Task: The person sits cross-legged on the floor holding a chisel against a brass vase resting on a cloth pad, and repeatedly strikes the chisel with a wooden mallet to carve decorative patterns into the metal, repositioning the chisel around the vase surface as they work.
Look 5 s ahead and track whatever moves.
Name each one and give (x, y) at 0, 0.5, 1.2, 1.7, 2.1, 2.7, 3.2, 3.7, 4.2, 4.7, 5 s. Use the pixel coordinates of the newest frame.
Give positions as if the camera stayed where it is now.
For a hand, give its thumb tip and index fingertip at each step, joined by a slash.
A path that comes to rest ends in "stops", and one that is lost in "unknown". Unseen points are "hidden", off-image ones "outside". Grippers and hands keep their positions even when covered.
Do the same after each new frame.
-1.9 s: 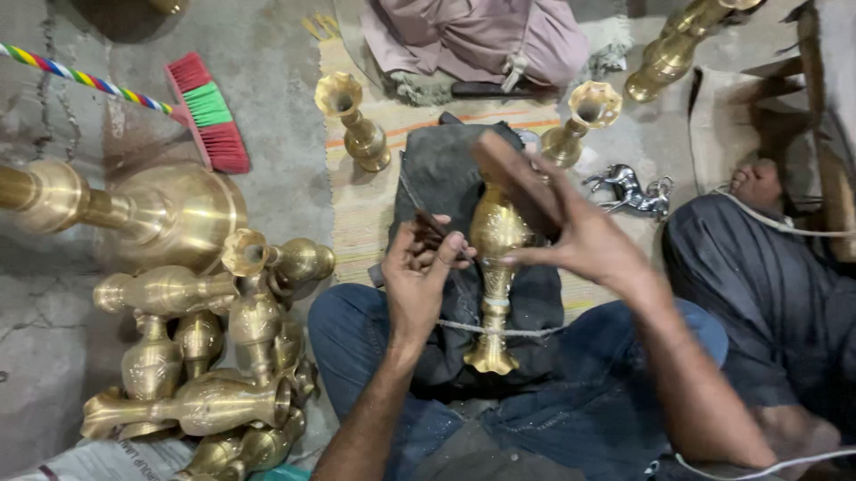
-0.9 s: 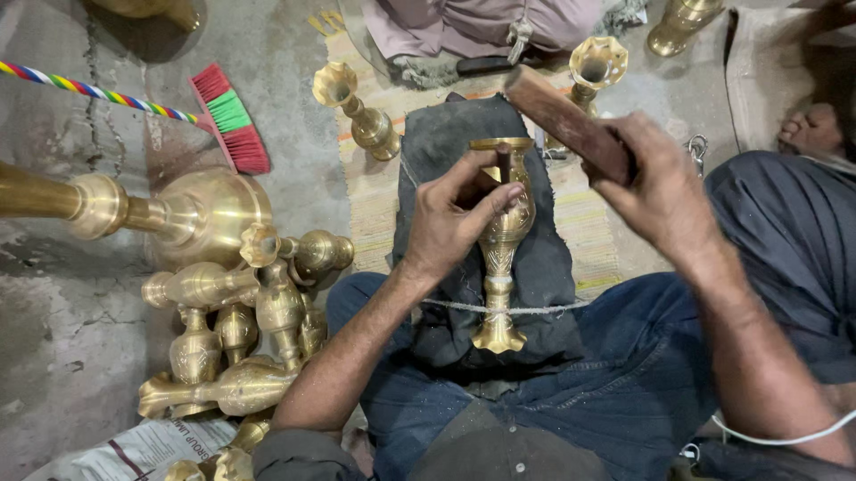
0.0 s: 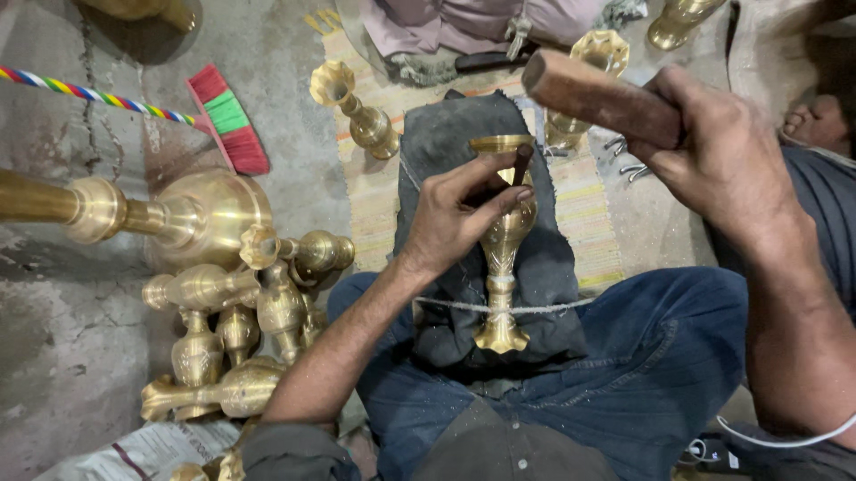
dark metal chisel: (520, 167) (526, 175) (555, 184) (569, 215) (560, 181) (572, 208) (564, 198) (541, 166) (556, 176) (560, 186) (549, 168)
wooden mallet: (613, 106) (617, 148) (680, 167) (645, 219) (696, 201) (690, 211) (665, 225) (673, 159) (721, 158) (657, 172) (668, 145)
left hand: (523, 200)/(518, 160) (526, 201)/(520, 159) (541, 215)/(556, 178) (547, 231)/(573, 205) (546, 209)/(568, 168) (553, 227)/(585, 197) (545, 221)/(573, 188) (530, 193)/(546, 153) (539, 198)/(570, 163) (543, 209)/(570, 173) (532, 203)/(546, 161)
right hand: (631, 139)/(655, 107) (648, 162)/(667, 135) (635, 186)/(662, 179) (645, 205)/(660, 213) (645, 202)/(661, 204) (651, 198)/(673, 207) (642, 217)/(665, 221) (648, 185)/(680, 146) (669, 168)/(705, 159) (678, 182)/(698, 168) (682, 170)/(699, 139)

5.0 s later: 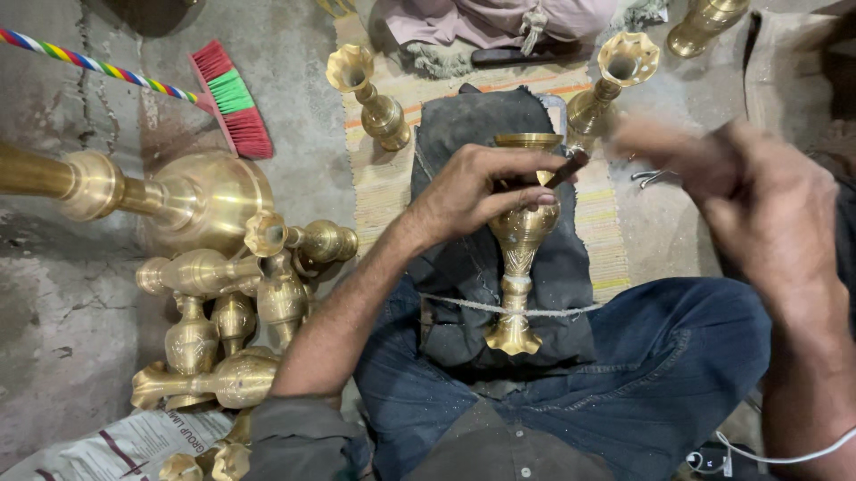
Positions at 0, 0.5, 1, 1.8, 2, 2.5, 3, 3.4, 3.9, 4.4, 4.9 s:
dark metal chisel: (563, 171) (524, 160) (503, 171) (430, 216) (419, 221) (465, 186) (496, 172) (492, 173) (490, 183) (500, 167) (521, 164)
wooden mallet: (685, 155) (609, 108) (563, 86) (530, 144) (540, 166) (542, 162) (557, 159) (579, 99) (532, 107) (563, 95) (601, 110)
left hand: (544, 205)/(560, 164) (529, 184)/(523, 149) (518, 190)/(511, 169) (450, 214)/(435, 207) (437, 217)/(423, 208) (485, 199)/(474, 182) (514, 190)/(501, 162) (510, 182)/(498, 171) (517, 189)/(496, 187) (524, 185)/(503, 168) (534, 184)/(519, 158)
right hand: (696, 181)/(716, 150) (661, 131)/(637, 62) (618, 97)/(601, 42) (546, 201)/(557, 87) (538, 237)/(560, 135) (538, 238)/(560, 129) (538, 228)/(549, 123) (588, 160)/(603, 107) (585, 108)/(577, 43) (633, 98)/(629, 50) (651, 113)/(653, 59)

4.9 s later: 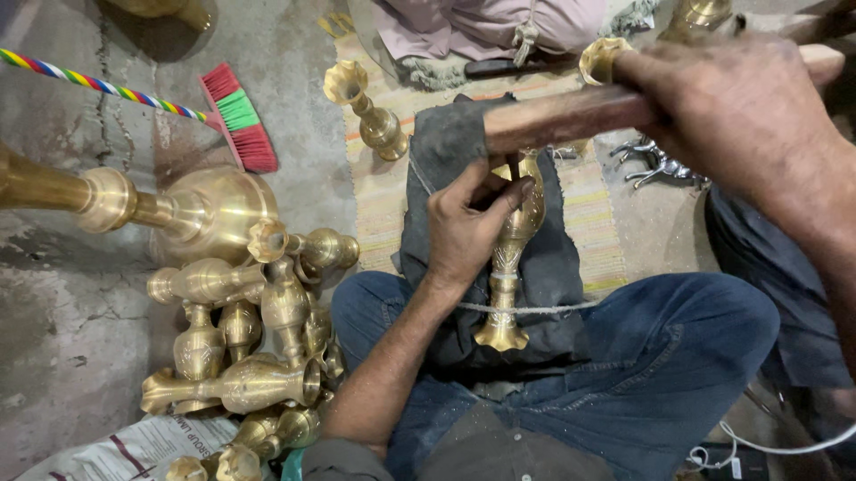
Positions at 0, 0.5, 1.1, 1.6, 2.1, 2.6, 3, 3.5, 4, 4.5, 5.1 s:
dark metal chisel: (514, 168) (526, 162) (556, 170) (575, 189) (586, 204) (583, 214) (556, 170) (566, 195) (560, 172) (516, 161) (485, 182)
wooden mallet: (588, 114) (616, 78) (674, 104) (638, 189) (708, 194) (643, 218) (655, 181) (646, 196) (671, 146) (598, 115) (516, 120)
left hand: (527, 187)/(511, 162) (532, 191)/(520, 157) (548, 200)/(551, 158) (567, 215)/(586, 178) (562, 224)/(592, 193) (559, 231)/(587, 203) (544, 198)/(562, 160) (546, 216)/(577, 183) (546, 205)/(561, 167) (521, 185)/(511, 150) (505, 197)/(490, 189)
right hand: (637, 115)/(635, 63) (639, 141)/(651, 100) (631, 164)/(646, 139) (631, 189)/(657, 183) (640, 193)/(663, 200) (641, 219)/(664, 215) (636, 198)/(661, 179) (660, 187)/(681, 199) (662, 186)/(677, 167) (639, 131)/(624, 70) (576, 92)/(568, 63)

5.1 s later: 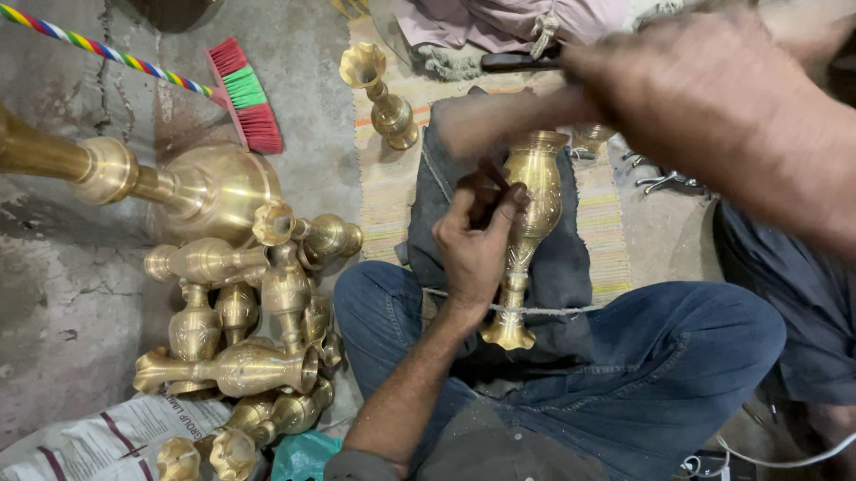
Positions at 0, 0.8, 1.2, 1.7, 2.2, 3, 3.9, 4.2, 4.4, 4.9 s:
dark metal chisel: (496, 178) (427, 213) (471, 181) (470, 172) (500, 166) (501, 164) (558, 172) (586, 181) (592, 188) (593, 215)
wooden mallet: (535, 116) (531, 163) (566, 159) (572, 155) (574, 140) (567, 88) (633, 144) (720, 164) (735, 184) (657, 221)
left hand: (516, 195)/(500, 185) (448, 208)/(430, 201) (492, 195)/(481, 167) (489, 185)/(477, 159) (520, 185)/(507, 152) (522, 188)/(502, 164) (557, 198)/(559, 161) (569, 211)/(586, 172) (575, 214)/(596, 174) (564, 231)/(593, 206)
right hand: (599, 92)/(593, 62) (537, 222)/(550, 127) (552, 222)/(560, 128) (541, 222)/(561, 119) (565, 198)/(581, 127) (623, 106)/(614, 49) (661, 162)/(678, 139) (662, 191)/(679, 187) (663, 196)/(686, 206) (659, 212)/(677, 232)

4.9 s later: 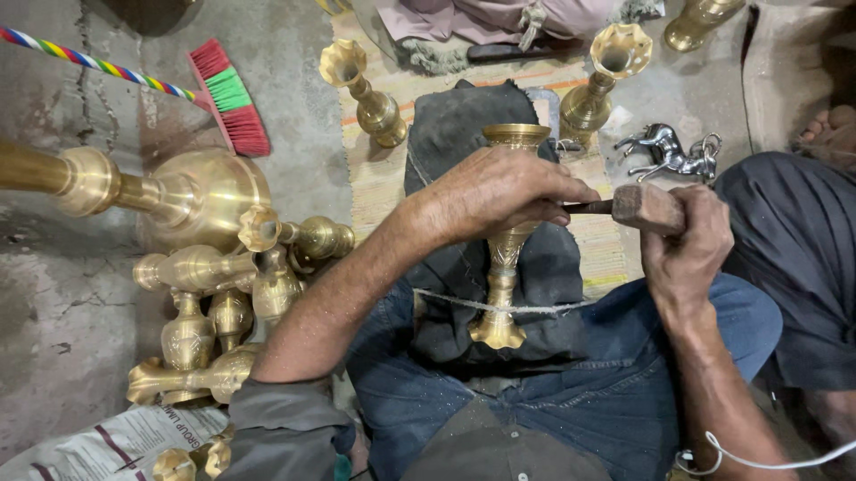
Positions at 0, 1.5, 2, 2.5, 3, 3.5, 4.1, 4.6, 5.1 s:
dark metal chisel: (586, 207) (558, 166) (515, 147) (482, 174) (446, 189) (414, 202) (455, 171) (516, 176) (529, 171)
wooden mallet: (653, 210) (650, 159) (596, 50) (524, 110) (505, 134) (550, 150) (545, 151) (544, 144) (564, 74)
left hand: (557, 224)/(586, 197) (542, 196)/(564, 159) (518, 178)/(516, 144) (501, 186)/(491, 191) (491, 197)/(477, 191) (430, 202)/(418, 192) (478, 181)/(468, 163) (518, 197)/(523, 158) (522, 195)/(531, 157)
right hand: (654, 201)/(673, 220) (663, 176)/(686, 165) (630, 109)/(625, 58) (569, 92)/(555, 57) (566, 115)/(526, 67) (547, 217)/(546, 122) (526, 228)/(547, 118) (527, 203)/(548, 112) (595, 122)/(616, 64)

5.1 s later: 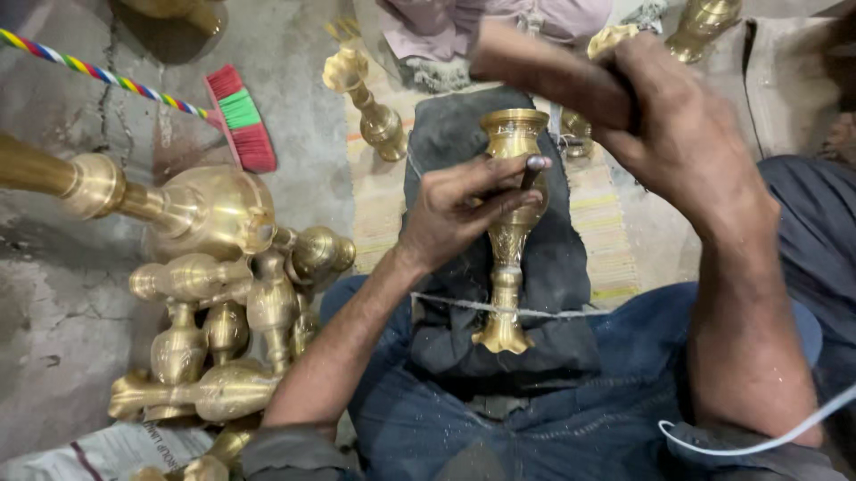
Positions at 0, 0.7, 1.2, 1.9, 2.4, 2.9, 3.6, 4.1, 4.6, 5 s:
wooden mallet: (562, 77) (616, 124) (608, 121) (598, 142) (629, 104) (635, 96) (600, 142) (582, 138) (620, 148) (692, 72)
right hand: (596, 124)/(613, 64) (639, 132)/(663, 103) (631, 134)/(657, 112) (648, 149)/(673, 123) (656, 140)/(680, 123) (642, 143)/(680, 118) (668, 156)/(685, 139) (648, 142)/(661, 106) (659, 150)/(680, 114) (654, 167)/(678, 115)

